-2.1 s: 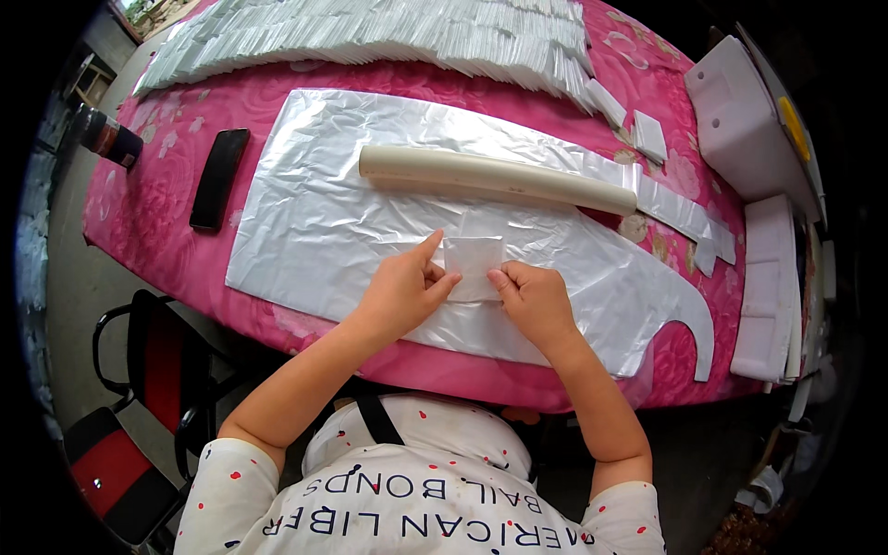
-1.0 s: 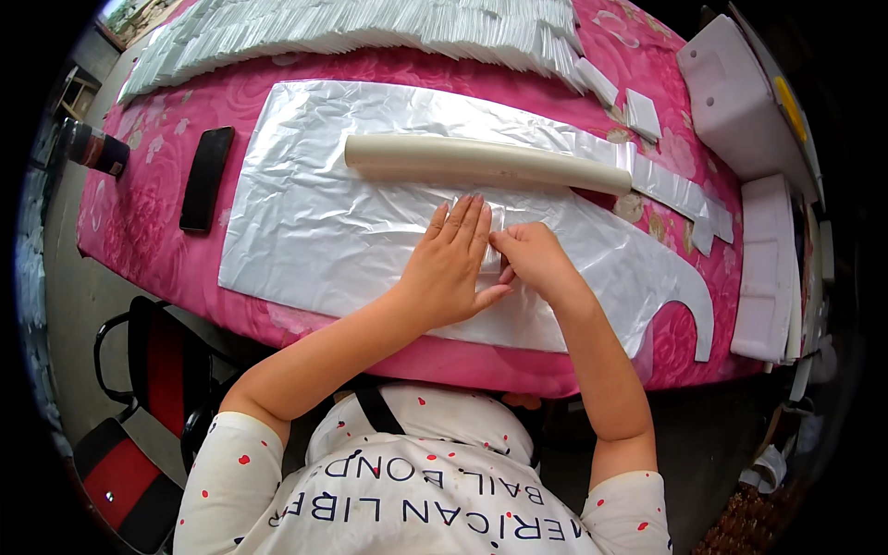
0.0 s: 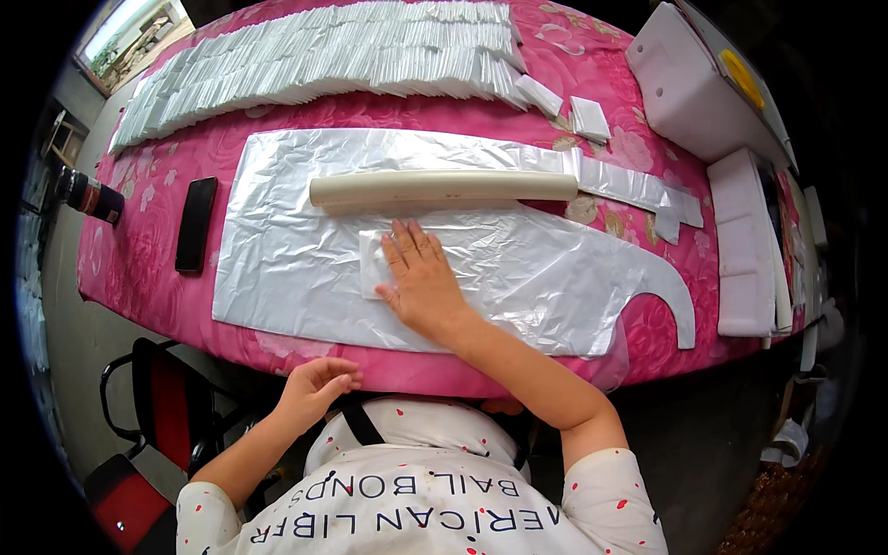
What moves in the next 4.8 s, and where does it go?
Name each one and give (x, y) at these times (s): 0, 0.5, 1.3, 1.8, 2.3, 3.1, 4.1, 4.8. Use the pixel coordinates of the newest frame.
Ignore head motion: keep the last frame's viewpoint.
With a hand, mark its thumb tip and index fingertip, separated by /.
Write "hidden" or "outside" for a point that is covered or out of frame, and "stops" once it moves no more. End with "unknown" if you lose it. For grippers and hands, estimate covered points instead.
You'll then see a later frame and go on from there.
cream plastic pipe: (444, 186) (444, 186) (444, 186) (449, 178) (442, 290) (518, 290) (492, 295) (488, 293)
folded white plastic bag: (384, 264) (355, 390) (590, 97) stops
white plastic bag: (451, 243) (451, 243) (451, 243) (468, 257) (487, 253) (460, 258) (378, 245) (393, 238)
left hand: (347, 375)/(355, 364) (367, 406)/(364, 392) (386, 381)/(394, 351) (428, 202)/(448, 164) (422, 288)/(456, 280) (471, 296)/(473, 295) (468, 296)/(474, 251) (464, 295)/(471, 249)
right hand: (377, 290)/(384, 241) (366, 387)/(336, 351) (576, 241)/(595, 215) (585, 358)/(602, 355) (663, 299)/(665, 279) (442, 420)/(438, 375) (480, 388)/(500, 386) (639, 155)/(631, 147)

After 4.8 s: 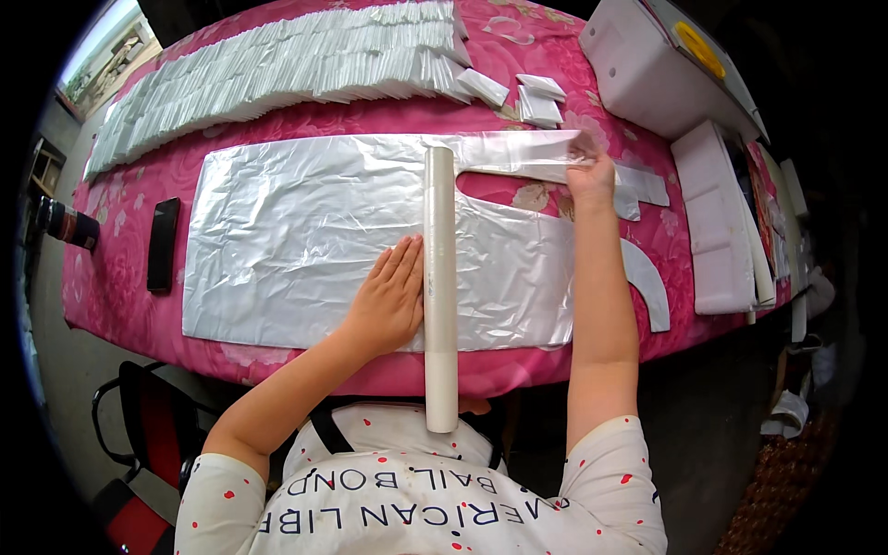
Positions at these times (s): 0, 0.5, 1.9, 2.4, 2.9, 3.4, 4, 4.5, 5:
cream plastic pipe: (440, 289) (440, 289) (324, 274) (239, 278) (220, 278) (318, 284) (362, 335) (360, 340) (361, 343)
white plastic bag: (340, 243) (321, 241) (316, 232) (258, 238) (239, 227) (349, 239) (387, 301) stops
left hand: (415, 293)/(418, 248) (422, 294)/(421, 248) (235, 223)/(253, 220) (218, 365)/(206, 341) (213, 393)/(234, 350) (288, 389)/(325, 368) (325, 401)/(349, 403) stops
right hand: (592, 138)/(584, 131) (336, 120)/(324, 120) (277, 366)/(249, 320) (223, 289)/(207, 254) (189, 235)/(213, 207) (285, 250)/(307, 224) (478, 188)/(476, 175) outside outside

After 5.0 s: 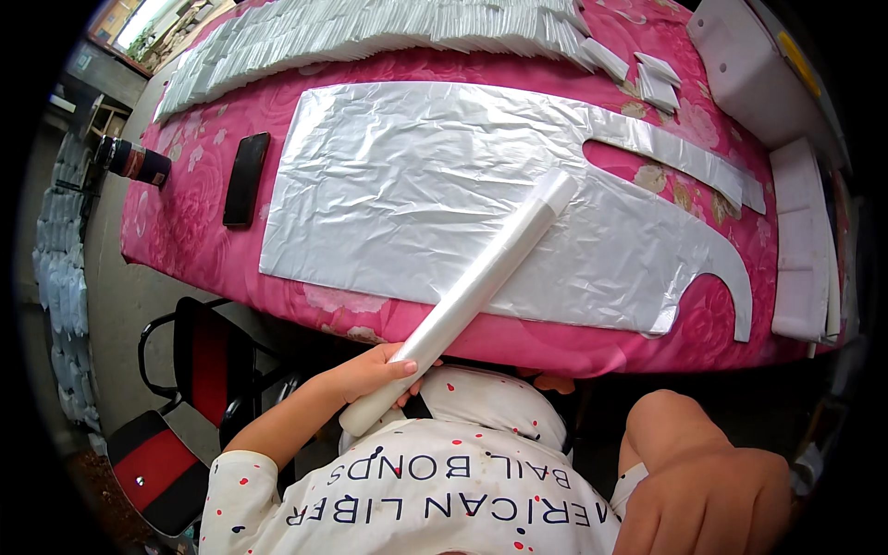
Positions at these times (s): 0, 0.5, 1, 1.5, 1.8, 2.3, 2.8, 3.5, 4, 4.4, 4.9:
cream plastic pipe: (461, 302) (463, 299) (458, 302) (430, 363) (473, 318) (504, 251) (566, 209) (527, 179) (530, 139) stops
white plastic bag: (488, 269) (492, 266) (489, 269) (618, 219) (548, 224) (526, 207) (509, 233) (503, 244) (507, 239) (503, 264) (511, 211)
left hand: (421, 366)/(439, 365) (417, 367)/(437, 367) (411, 368)/(434, 367) (367, 411)/(380, 395) (407, 346)/(418, 305) (483, 366)/(507, 302) (497, 381)/(521, 320) (488, 360)/(526, 337) (467, 362)/(502, 337) (477, 326)/(497, 262) (506, 290)/(507, 228)

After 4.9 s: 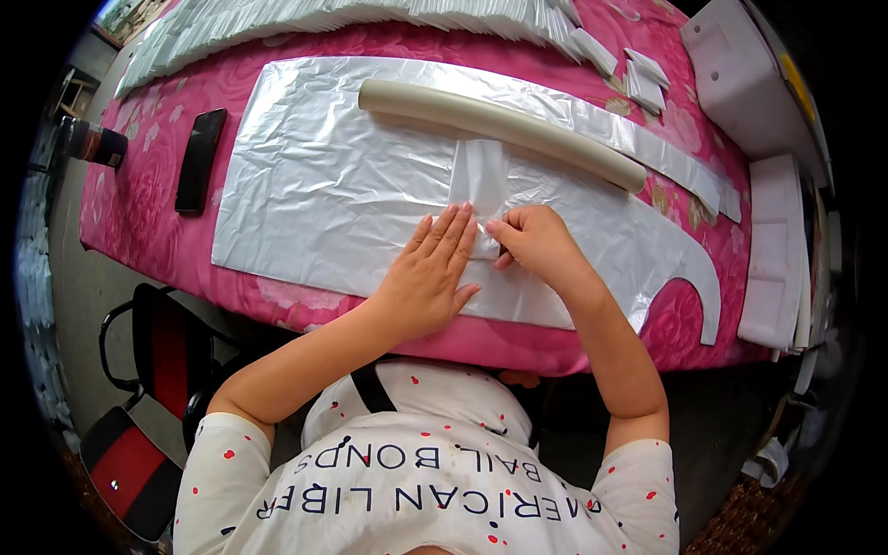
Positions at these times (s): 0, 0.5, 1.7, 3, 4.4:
white plastic bag: (480, 201) (477, 202) (471, 218) (370, 289) (682, 110)
left hand: (471, 285)/(474, 220) (458, 251)/(473, 206) (453, 241)/(434, 174) (347, 358)/(356, 353) (409, 305)/(422, 291)
right hand: (489, 226)/(493, 243) (499, 234)/(483, 199) (489, 230)/(496, 245) (347, 315)/(347, 259) (560, 146)/(564, 120)

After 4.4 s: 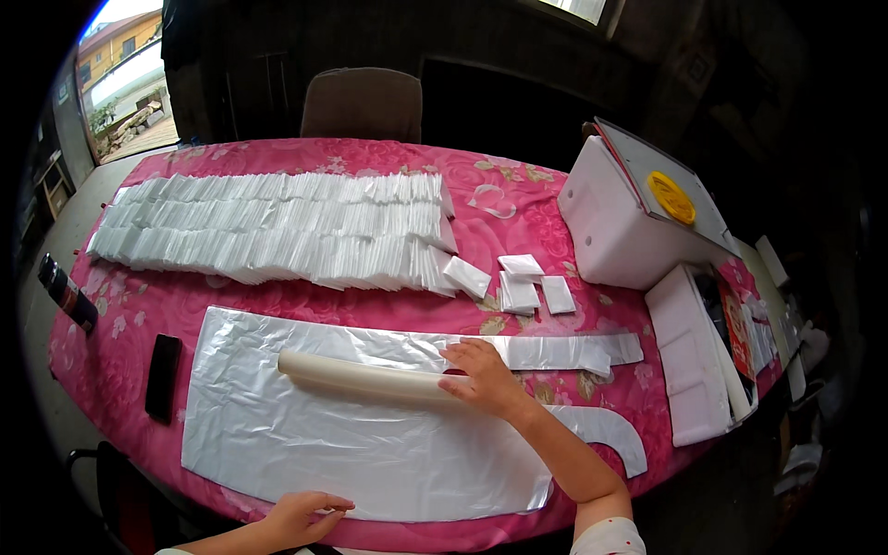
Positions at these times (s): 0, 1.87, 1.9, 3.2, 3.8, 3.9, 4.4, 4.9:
cream plastic pipe: (395, 380) (429, 460) (428, 461) (429, 460) (429, 456) (429, 456) (426, 451) (437, 461)
white plastic bag: (382, 423) (383, 402) (382, 403) (385, 407) (382, 426) (378, 426) (332, 411) (327, 418)
left hand: (341, 513)/(350, 503) (429, 510)/(436, 459) (429, 510)/(436, 459) (432, 510)/(441, 459) (417, 480)/(420, 462) (403, 484)/(407, 475) (230, 419)/(232, 416) (404, 468)/(413, 435)
right hand: (445, 378)/(447, 353) (628, 429)/(633, 420) (627, 429)/(631, 421) (613, 435)/(618, 429) (391, 524)/(386, 497) (380, 539)/(376, 511) (415, 543)/(443, 535) (424, 549)/(440, 544)

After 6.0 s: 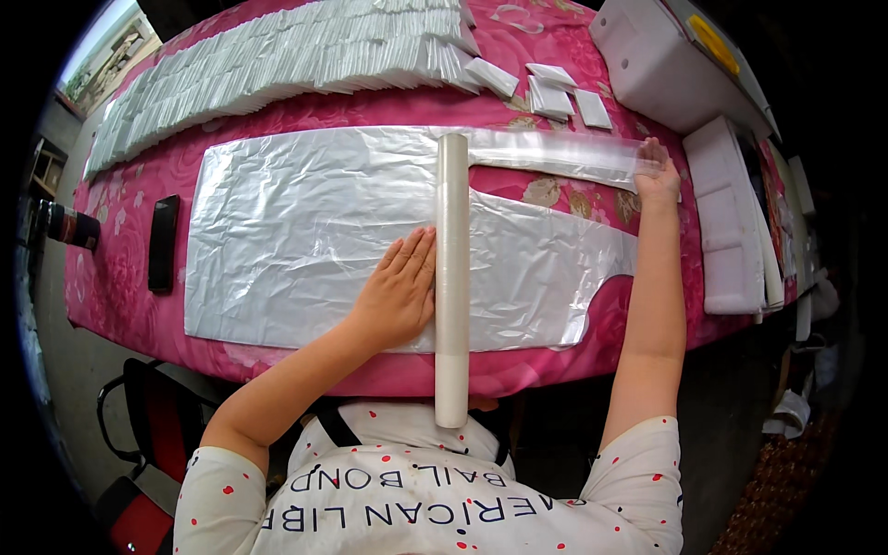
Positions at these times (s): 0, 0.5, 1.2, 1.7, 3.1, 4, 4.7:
cream plastic pipe: (452, 277) (452, 277) (458, 275) (412, 273) (282, 265) (351, 340) (406, 354)
white plastic bag: (340, 236) (332, 230) (321, 241) (350, 250) (266, 237) (368, 303) (450, 254)
left hand: (425, 291)/(429, 241) (433, 286)/(434, 240) (417, 239)/(422, 190) (346, 152)/(359, 150) (280, 387)/(291, 347) (312, 425)/(341, 417) (323, 389)/(331, 350)
right hand: (658, 149)/(651, 137) (237, 199)/(239, 203) (456, 292)/(447, 257) (391, 321)/(374, 271) (230, 241)/(260, 206) (427, 199)/(428, 205) (505, 154)/(505, 161)

